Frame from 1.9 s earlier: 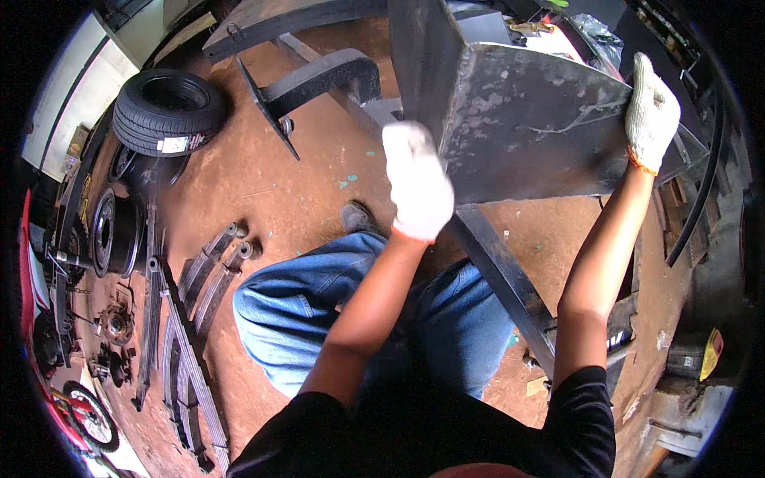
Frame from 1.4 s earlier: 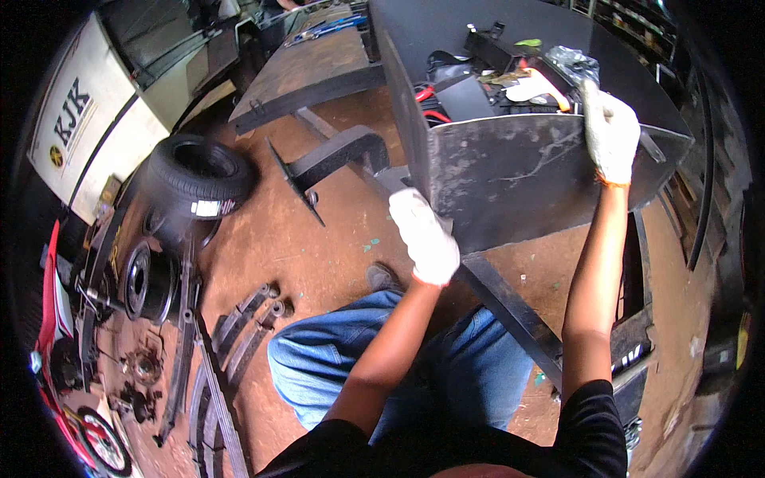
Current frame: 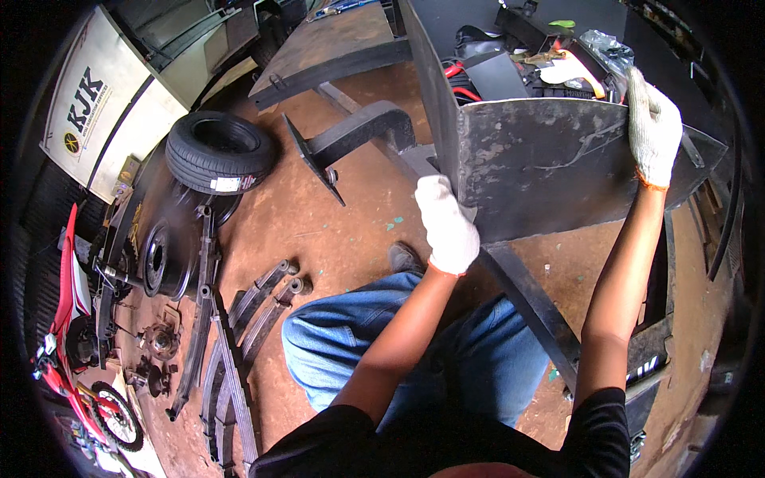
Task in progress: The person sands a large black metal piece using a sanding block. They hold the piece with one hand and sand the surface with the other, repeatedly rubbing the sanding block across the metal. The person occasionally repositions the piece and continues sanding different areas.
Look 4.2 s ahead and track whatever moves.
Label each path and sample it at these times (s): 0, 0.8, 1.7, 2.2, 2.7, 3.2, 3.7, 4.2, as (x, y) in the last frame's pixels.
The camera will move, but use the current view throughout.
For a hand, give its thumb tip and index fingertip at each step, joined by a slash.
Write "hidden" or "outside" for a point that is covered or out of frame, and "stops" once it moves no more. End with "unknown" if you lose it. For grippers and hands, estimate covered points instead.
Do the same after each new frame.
gray sandpaper piece: (467, 215) (467, 162) (460, 176) (469, 197) (469, 192) (458, 217) (450, 229) hidden
left hand: (439, 185)/(439, 181) (424, 142)/(432, 133) (423, 155)/(426, 148) (432, 171)/(440, 168) (436, 164)/(442, 160) (427, 196)/(433, 190) (423, 200)/(431, 193) (429, 210)/(430, 201)

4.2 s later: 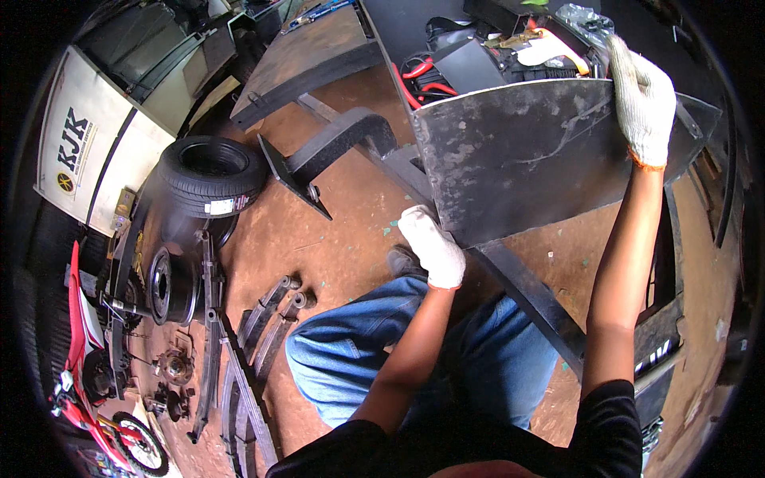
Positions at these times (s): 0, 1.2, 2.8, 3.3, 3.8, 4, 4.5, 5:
gray sandpaper piece: hidden (453, 195) (453, 238) (456, 232) (456, 238) (475, 202) (420, 217) (479, 212)
left hand: (418, 214)/(419, 205) (410, 166)/(424, 169) (423, 218)/(421, 204) (421, 207)/(428, 202) (433, 219)/(432, 209) (441, 189)/(436, 174) (400, 208)/(399, 211) (459, 200)/(453, 200)

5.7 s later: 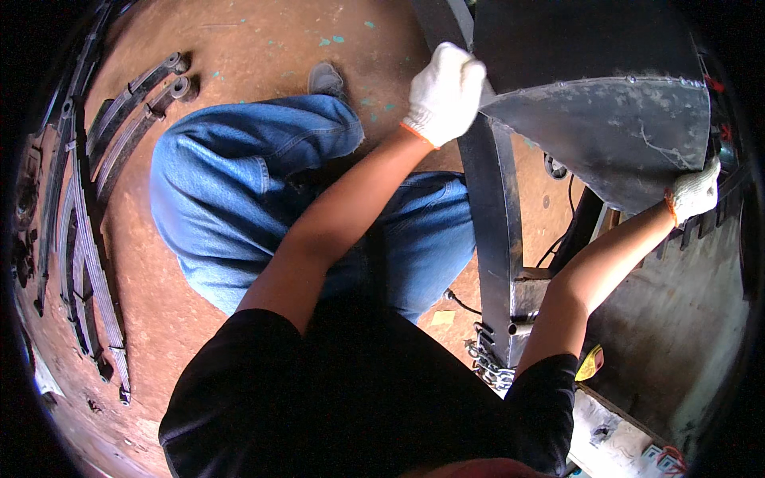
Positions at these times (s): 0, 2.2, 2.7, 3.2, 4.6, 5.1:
gray sandpaper piece: (485, 93) (441, 69) (457, 87) hidden hidden hidden
left hand: (481, 70)/(468, 63) (434, 45)/(427, 38) (450, 59)/(445, 50) (462, 70)/(454, 56) (445, 74)/(444, 63) (456, 72)/(455, 59)

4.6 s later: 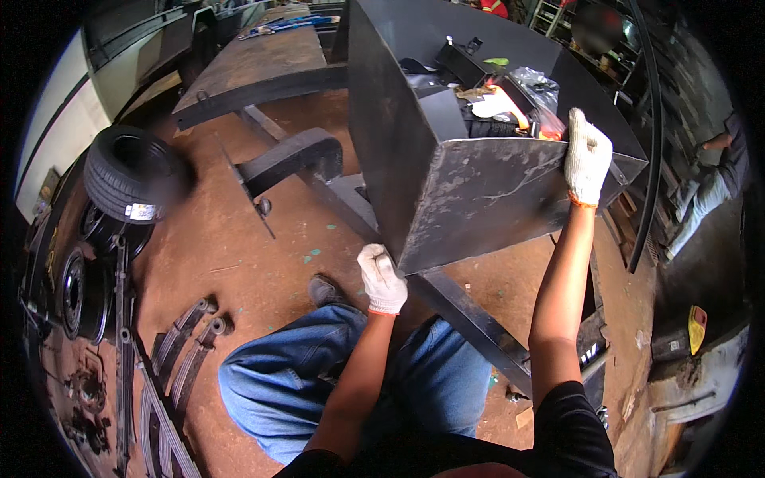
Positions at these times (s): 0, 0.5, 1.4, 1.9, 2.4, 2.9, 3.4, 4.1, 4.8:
gray sandpaper piece: hidden hidden (438, 217) (447, 195) (442, 189) (443, 164) (426, 233) (446, 181) (447, 182)
left hand: (380, 256)/(376, 248) (385, 251)/(380, 241) (414, 210)/(406, 197) (428, 195)/(410, 176) (420, 179)/(398, 137) (424, 151)/(394, 100) (414, 220)/(383, 180) (431, 167)/(394, 111) (428, 169)/(394, 114)
right hand: (570, 111)/(573, 142) (573, 106)/(576, 135) (574, 111)/(572, 130) (575, 111)/(571, 125) (563, 110)/(565, 109) stops

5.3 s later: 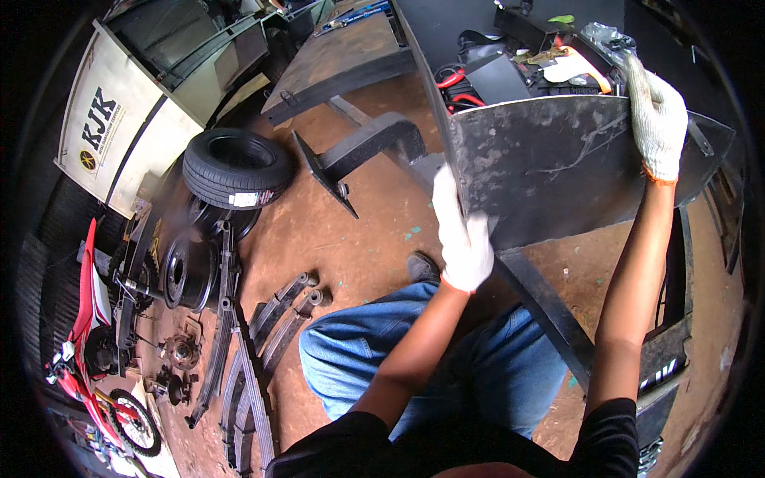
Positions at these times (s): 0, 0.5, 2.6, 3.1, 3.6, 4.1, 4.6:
gray sandpaper piece: (490, 223) (491, 240) (486, 243) (475, 243) (465, 243) (413, 254) (410, 243)
left hand: (478, 209)/(450, 170) (477, 228)/(454, 191) (471, 236)/(446, 198) unknown

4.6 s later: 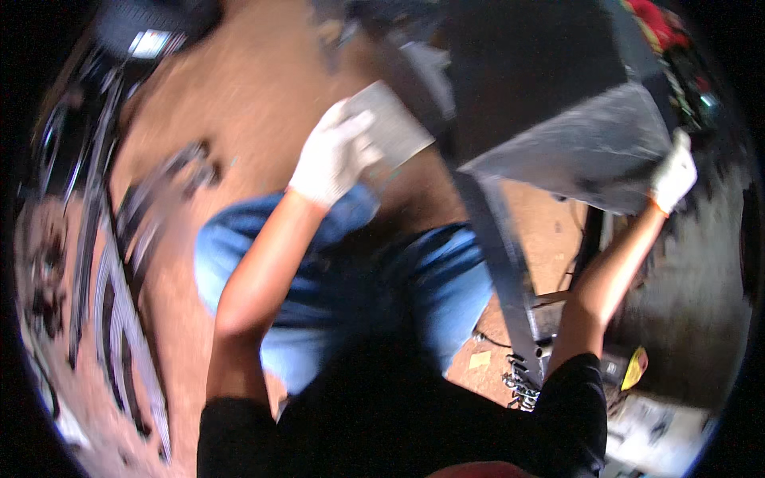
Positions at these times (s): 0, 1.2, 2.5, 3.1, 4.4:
gray sandpaper piece: (390, 127) (407, 161) (585, 205) hidden hidden
left hand: (368, 117)/(367, 102) (392, 165)/(399, 140) outside (589, 82)/(576, 74) (577, 80)/(590, 80)
right hand: (677, 132)/(670, 136) (407, 170)/(394, 134) (604, 218)/(602, 192) (596, 199)/(587, 182) (584, 188)/(574, 172)

